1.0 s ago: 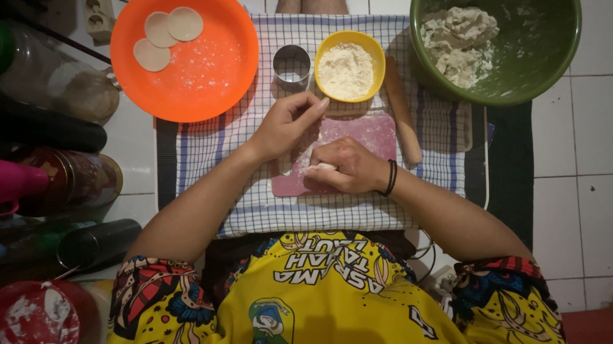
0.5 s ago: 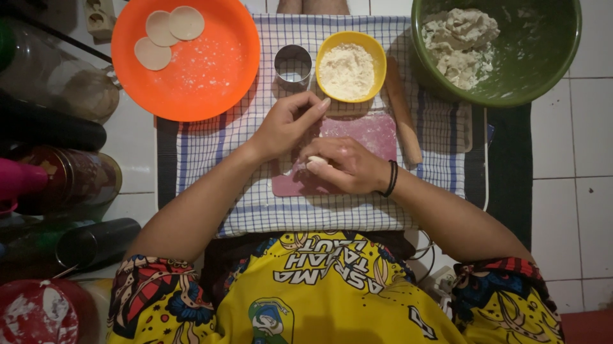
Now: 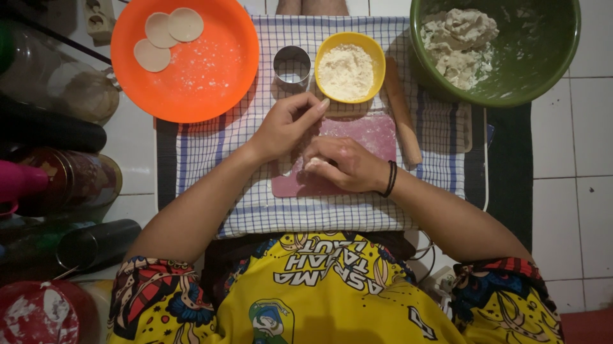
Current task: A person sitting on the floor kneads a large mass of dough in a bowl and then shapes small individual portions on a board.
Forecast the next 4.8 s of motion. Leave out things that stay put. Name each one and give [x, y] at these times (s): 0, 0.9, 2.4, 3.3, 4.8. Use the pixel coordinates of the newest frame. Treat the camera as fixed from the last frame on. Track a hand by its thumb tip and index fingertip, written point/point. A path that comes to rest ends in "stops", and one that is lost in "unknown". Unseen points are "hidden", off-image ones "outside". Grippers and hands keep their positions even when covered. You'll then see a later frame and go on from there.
right hand: [308, 166]/[304, 162] [303, 177]/[303, 168] [309, 166]/[316, 173] [310, 166]/[317, 168] [309, 165]/[299, 156]

